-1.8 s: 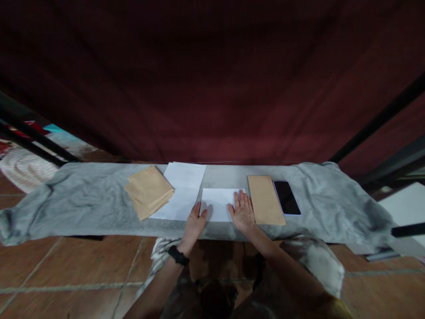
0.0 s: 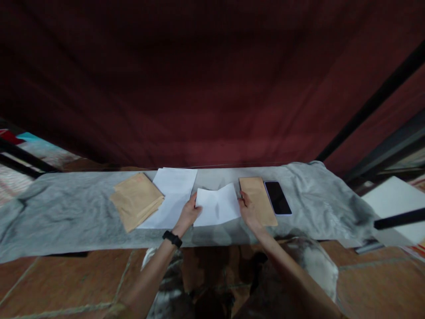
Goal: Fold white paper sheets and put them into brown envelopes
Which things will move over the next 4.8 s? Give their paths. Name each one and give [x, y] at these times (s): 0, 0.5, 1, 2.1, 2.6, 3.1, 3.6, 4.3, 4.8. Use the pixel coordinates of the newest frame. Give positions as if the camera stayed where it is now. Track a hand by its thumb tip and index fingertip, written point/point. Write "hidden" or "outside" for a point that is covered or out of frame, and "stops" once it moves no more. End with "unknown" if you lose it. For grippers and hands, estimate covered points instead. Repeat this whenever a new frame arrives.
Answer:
right hand: [240, 200]/[238, 191] [224, 212]/[225, 200] [224, 206]/[225, 196] [221, 202]/[224, 191] [222, 203]/[224, 192] [221, 209]/[223, 197] [223, 213]/[228, 199] [222, 228]/[222, 213] [225, 213]/[221, 202]

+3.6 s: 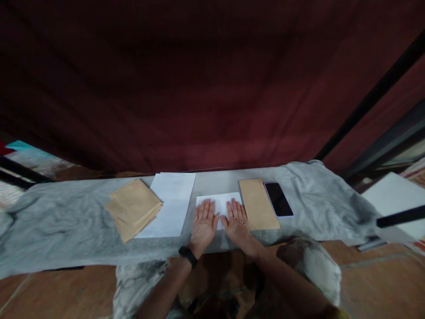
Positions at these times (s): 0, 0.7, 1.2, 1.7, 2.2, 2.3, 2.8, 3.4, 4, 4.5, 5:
folded white paper sheet: [218, 212] [219, 213] [219, 212] [220, 212] [220, 211] [220, 211] [219, 211] [220, 211] [227, 204] [216, 211] [219, 212]
left hand: [216, 217]/[213, 204] [213, 225]/[208, 209] [219, 219]/[218, 205] [207, 213]/[201, 201] [214, 223]/[212, 208] [211, 223]/[208, 208] [202, 220]/[199, 211] [205, 215]/[200, 215] [220, 219]/[217, 212] [203, 214]/[200, 201] [204, 215]/[204, 200]
right hand: [224, 218]/[228, 204] [223, 234]/[223, 218] [226, 218]/[222, 207] [222, 220]/[225, 204] [223, 220]/[225, 205] [223, 220]/[225, 205] [223, 220]/[225, 205] [212, 234]/[212, 213] [240, 202]/[233, 197] [239, 207]/[239, 194] [227, 214]/[225, 202]

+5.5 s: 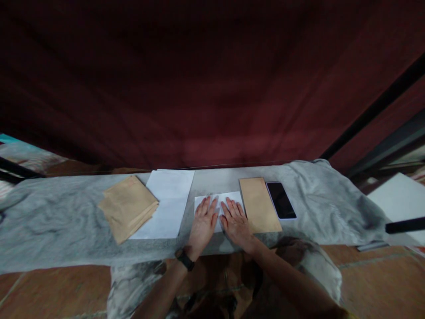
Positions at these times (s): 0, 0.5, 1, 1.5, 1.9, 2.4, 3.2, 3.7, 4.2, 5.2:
folded white paper sheet: [218, 212] [218, 211] [218, 212] [218, 214] [218, 214] [218, 213] [219, 213] [219, 215] [220, 215] [215, 220]
left hand: [215, 214]/[215, 201] [217, 215]/[212, 200] [211, 233]/[214, 218] [209, 233]/[214, 224] [208, 233]/[211, 224] [220, 219]/[220, 206] [206, 219]/[201, 204] [211, 228]/[211, 213] [204, 228]/[200, 214] [197, 231]/[195, 234]
right hand: [223, 218]/[223, 204] [224, 218]/[227, 203] [223, 223]/[225, 207] [224, 228]/[220, 214] [224, 228]/[220, 214] [225, 228]/[229, 214] [219, 219]/[226, 205] [220, 239]/[232, 223] [221, 240]/[232, 223] [218, 242]/[214, 229]

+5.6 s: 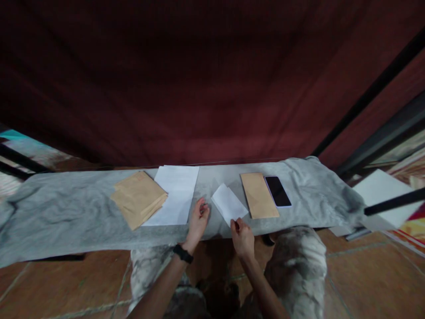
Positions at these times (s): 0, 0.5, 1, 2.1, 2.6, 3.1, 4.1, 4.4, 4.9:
folded white paper sheet: [229, 205] [229, 207] [220, 209] stops
left hand: [207, 207]/[204, 199] [214, 200]/[215, 201] [205, 211]/[206, 209] [230, 214]/[226, 201] [217, 214]/[209, 200] [216, 213]/[210, 200] [214, 217]/[205, 203] stops
right hand: [234, 222]/[231, 228] [238, 223]/[236, 228] [237, 217]/[236, 219] [230, 220]/[230, 206] [229, 219]/[236, 206] [220, 215]/[228, 202] [225, 215]/[232, 203] stops

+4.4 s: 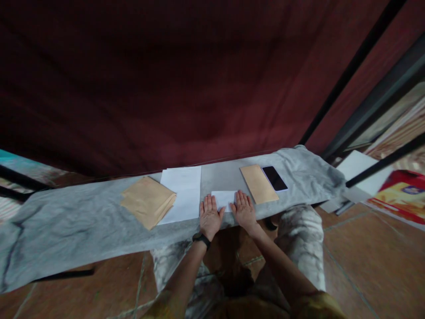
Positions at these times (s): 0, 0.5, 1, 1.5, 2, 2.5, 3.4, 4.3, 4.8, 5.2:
left hand: [223, 208]/[213, 197] [222, 208]/[214, 196] [234, 213]/[233, 201] [232, 213]/[233, 202] [224, 213]/[231, 205] [213, 189]/[213, 190] [224, 195]/[223, 188] [225, 202]/[220, 191] [229, 205]/[224, 192] [226, 203]/[221, 191]
right hand: [232, 204]/[237, 193] [233, 204]/[237, 193] [239, 208]/[238, 197] [239, 214]/[237, 204] [240, 213]/[236, 202] [241, 189]/[239, 192] [231, 200]/[231, 190] [232, 199]/[234, 188] [234, 199]/[234, 188] [237, 209]/[237, 196]

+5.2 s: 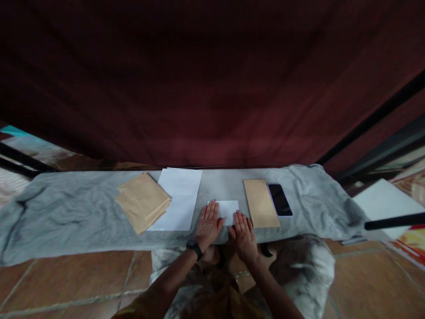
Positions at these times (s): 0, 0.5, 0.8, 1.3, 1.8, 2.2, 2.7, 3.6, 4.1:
folded white paper sheet: [223, 213] [224, 212] [230, 190] [224, 208] stops
left hand: [221, 219]/[219, 205] [220, 205]/[222, 203] [223, 198]/[226, 198] [217, 223]/[226, 219] [226, 216]/[227, 206] [223, 215]/[218, 202] [237, 217]/[237, 207] [216, 214]/[216, 203] [216, 205]/[216, 202]
right hand: [231, 230]/[234, 215] [233, 229]/[235, 215] [243, 222]/[246, 207] [234, 222]/[231, 209] [230, 217]/[228, 206] [231, 216]/[234, 204] [233, 232]/[233, 218] [234, 211]/[232, 201] [233, 205]/[231, 198]

